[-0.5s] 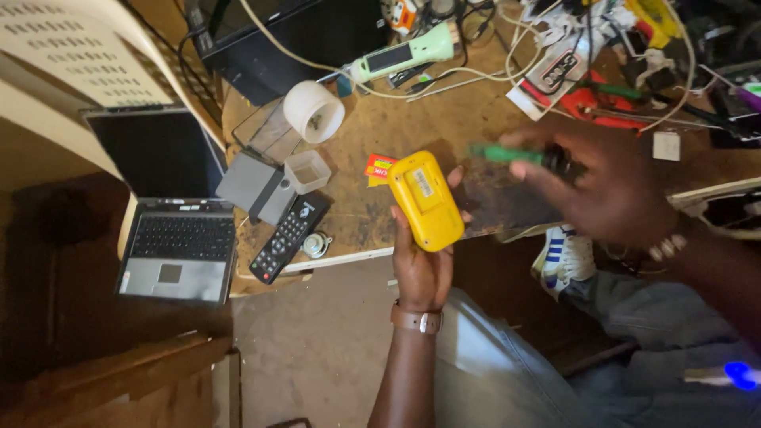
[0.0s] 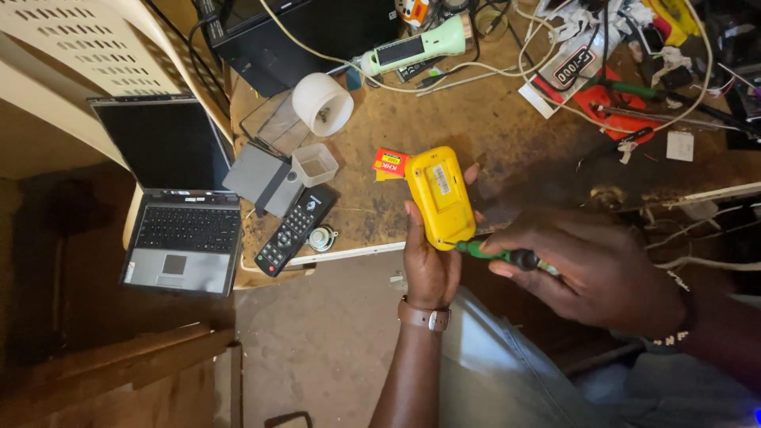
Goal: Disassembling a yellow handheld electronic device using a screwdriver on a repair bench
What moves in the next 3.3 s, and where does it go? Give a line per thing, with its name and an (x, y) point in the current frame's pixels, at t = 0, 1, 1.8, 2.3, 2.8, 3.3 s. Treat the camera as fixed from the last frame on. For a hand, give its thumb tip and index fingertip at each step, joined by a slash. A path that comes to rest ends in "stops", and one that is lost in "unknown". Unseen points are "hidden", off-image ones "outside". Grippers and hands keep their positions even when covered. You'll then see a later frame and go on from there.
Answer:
green and black screwdriver: (492, 252) (477, 256) hidden hidden (471, 247) (473, 253)
left hand: (406, 203)/(441, 164) (409, 204)/(448, 166) (409, 207)/(462, 182) (416, 211)/(464, 180) (415, 203)/(478, 174) (410, 203)/(471, 176)
right hand: (498, 275)/(487, 250) (496, 283)/(478, 267) (458, 254)/(438, 232) (490, 287)/(453, 270) (461, 279)/(474, 263) (485, 286)/(456, 266)

